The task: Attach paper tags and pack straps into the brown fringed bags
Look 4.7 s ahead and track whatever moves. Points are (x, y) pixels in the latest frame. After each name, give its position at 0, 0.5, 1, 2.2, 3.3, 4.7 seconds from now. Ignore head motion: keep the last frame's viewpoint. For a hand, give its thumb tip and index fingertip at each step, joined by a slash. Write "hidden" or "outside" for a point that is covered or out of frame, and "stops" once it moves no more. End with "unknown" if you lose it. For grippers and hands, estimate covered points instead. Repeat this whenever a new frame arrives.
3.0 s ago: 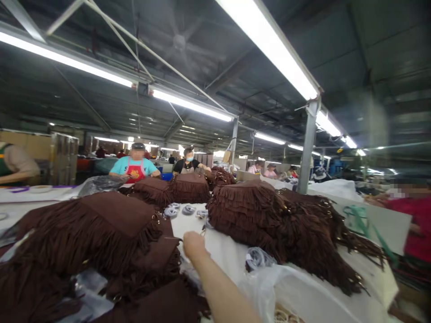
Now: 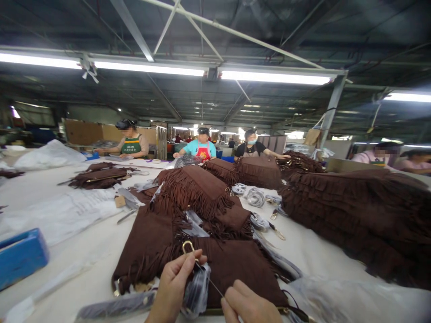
coiled plastic-wrapped strap with gold clasp: (195, 291) (203, 297) (217, 310) outside (217, 322) outside
thin dark tag string: (215, 271) (215, 280) hidden hidden hidden hidden
left hand: (196, 253)/(203, 252) (206, 266)/(209, 256) (222, 287)/(223, 304) (206, 262)/(202, 274) (198, 245)/(196, 256) (194, 256)/(200, 256)

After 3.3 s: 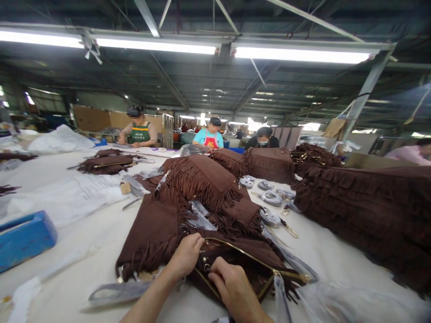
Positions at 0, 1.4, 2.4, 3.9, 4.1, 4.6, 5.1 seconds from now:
brown fringed bag: (236, 263) (238, 268) (241, 266) (249, 262) (248, 263) (248, 259) (248, 259)
coiled plastic-wrapped strap with gold clasp: (222, 320) outside (219, 313) stops
left hand: (204, 238)/(201, 249) (199, 250)/(205, 250) (206, 255)/(206, 261) (231, 268)/(221, 273) (223, 253)/(214, 258) (227, 263)/(221, 262) (225, 264)/(216, 262)
right hand: (214, 274)/(211, 281) (213, 276)/(212, 283) (225, 249)/(228, 262) (235, 254)/(227, 254) (232, 259)/(227, 254) (230, 263)/(227, 265) (227, 263)/(225, 268)

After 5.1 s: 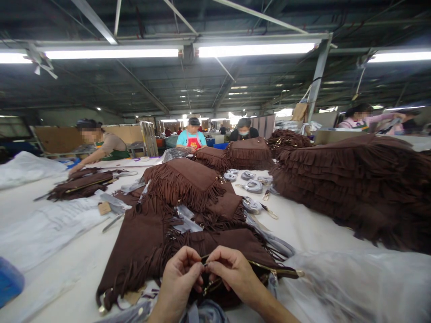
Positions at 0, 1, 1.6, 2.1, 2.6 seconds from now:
brown fringed bag: (228, 254) (228, 255) (226, 264) (228, 265) (225, 260)
coiled plastic-wrapped strap with gold clasp: (205, 314) (205, 314) (216, 304) (223, 298) hidden
left hand: (206, 264)/(199, 265) (208, 265)/(202, 268) (182, 290)/(198, 282) (184, 290)/(196, 289) (204, 287)/(214, 280)
right hand: (207, 263)/(207, 268) (208, 264)/(207, 277) unknown

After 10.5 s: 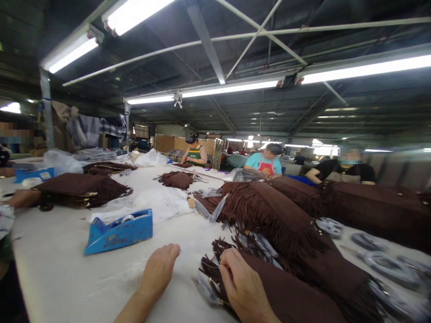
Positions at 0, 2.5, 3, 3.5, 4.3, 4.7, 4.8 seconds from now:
coiled plastic-wrapped strap with gold clasp: hidden (397, 292) (390, 283) (299, 298) outside outside outside
right hand: (226, 263)/(223, 271) (411, 289)/(420, 295) (403, 289)/(412, 297) outside outside outside outside

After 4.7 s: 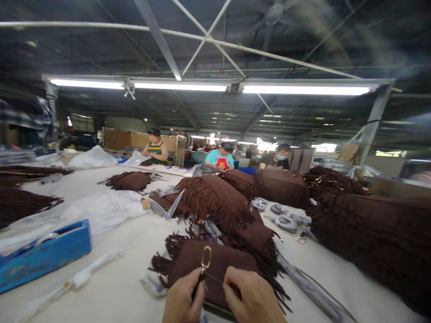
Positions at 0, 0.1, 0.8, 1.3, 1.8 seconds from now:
coiled plastic-wrapped strap with gold clasp: (202, 316) (202, 317) outside outside outside
left hand: (203, 282)/(209, 280) (207, 285)/(212, 271) (240, 287)/(233, 294) (258, 282)/(257, 296) (186, 285)/(194, 281)
right hand: (230, 284)/(228, 295) (228, 284)/(226, 296) (222, 295)/(222, 309) (237, 299)/(231, 304) (245, 310)/(245, 322)

